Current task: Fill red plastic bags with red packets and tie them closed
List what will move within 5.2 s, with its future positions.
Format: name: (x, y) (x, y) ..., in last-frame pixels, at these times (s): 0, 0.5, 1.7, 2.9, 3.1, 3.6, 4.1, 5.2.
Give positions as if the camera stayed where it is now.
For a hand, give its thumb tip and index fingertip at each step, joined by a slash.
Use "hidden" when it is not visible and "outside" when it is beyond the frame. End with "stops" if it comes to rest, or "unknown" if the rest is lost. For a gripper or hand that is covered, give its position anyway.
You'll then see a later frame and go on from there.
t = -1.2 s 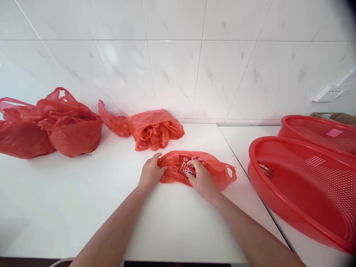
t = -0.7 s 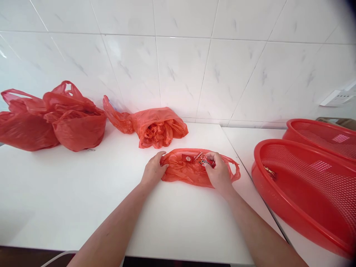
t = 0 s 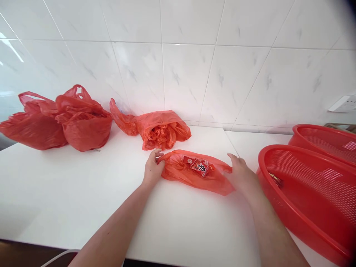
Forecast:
red plastic bag: (196, 173) (201, 169) (196, 163) (206, 188) (205, 195) (205, 198) (205, 194) (209, 189)
left hand: (164, 161)/(162, 150) (164, 143)/(162, 141) (168, 143)/(170, 140) (189, 151)/(192, 156) (191, 158)/(189, 163) (206, 174)/(207, 172) (198, 162)/(209, 164) (194, 166)/(197, 166)
right hand: (224, 167)/(228, 156) (244, 156)/(238, 150) (247, 154)/(235, 157) (238, 159)/(220, 170) (206, 175)/(200, 183) (202, 168)/(201, 169) (209, 165)/(200, 166) (219, 158)/(213, 157)

